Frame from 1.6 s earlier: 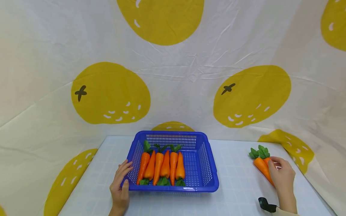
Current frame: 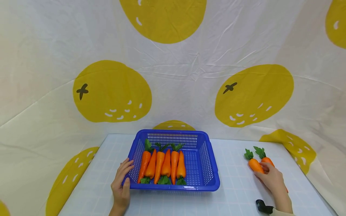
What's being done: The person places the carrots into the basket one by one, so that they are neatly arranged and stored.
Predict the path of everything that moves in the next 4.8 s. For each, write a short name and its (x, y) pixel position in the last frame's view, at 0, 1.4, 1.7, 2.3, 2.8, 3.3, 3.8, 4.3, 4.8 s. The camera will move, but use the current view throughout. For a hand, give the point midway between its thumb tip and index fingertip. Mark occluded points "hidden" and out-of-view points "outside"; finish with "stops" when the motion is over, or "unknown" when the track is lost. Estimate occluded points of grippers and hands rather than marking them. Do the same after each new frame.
orange toy carrot with green leaves: (258, 169) (257, 167) (255, 167) (253, 163) (245, 152) (232, 140) (214, 134) (197, 135) (187, 144)
right hand: (259, 169) (258, 161) (258, 161) (255, 156) (247, 145) (231, 133) (212, 126) (196, 128) (185, 137)

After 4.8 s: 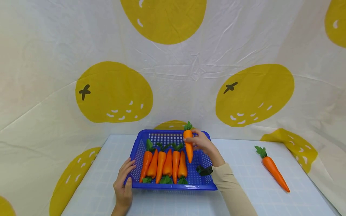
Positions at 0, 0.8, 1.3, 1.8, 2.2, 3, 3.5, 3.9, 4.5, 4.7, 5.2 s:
orange toy carrot with green leaves: (189, 144) (190, 157) (190, 160) stops
orange toy carrot with green leaves: (274, 170) (274, 170) (274, 170) (274, 170) (274, 170) (274, 170) (274, 170) (274, 170) (274, 170) (274, 170) (271, 163)
right hand: (186, 137) (189, 150) (190, 156) (189, 157) (189, 157) (197, 145) (225, 139) (258, 142) (275, 155) (276, 159) (273, 166)

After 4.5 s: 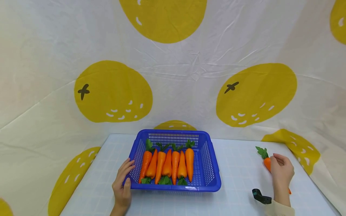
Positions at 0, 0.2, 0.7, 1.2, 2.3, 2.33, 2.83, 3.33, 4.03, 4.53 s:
orange toy carrot with green leaves: (269, 165) (269, 165) (272, 167) (270, 167) (269, 156) (268, 156) (264, 153) (255, 152) (245, 152) (223, 152)
right hand: (277, 156) (278, 160) (274, 168) (274, 169) (271, 155) (271, 155) (263, 152) (254, 150) (241, 150) (223, 151)

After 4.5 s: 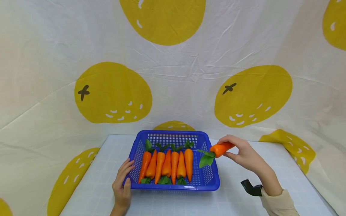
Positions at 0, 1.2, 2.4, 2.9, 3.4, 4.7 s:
orange toy carrot with green leaves: (223, 148) (197, 155) (198, 167) (199, 169) (199, 171) (197, 168)
right hand: (222, 151) (195, 161) (196, 169) unknown

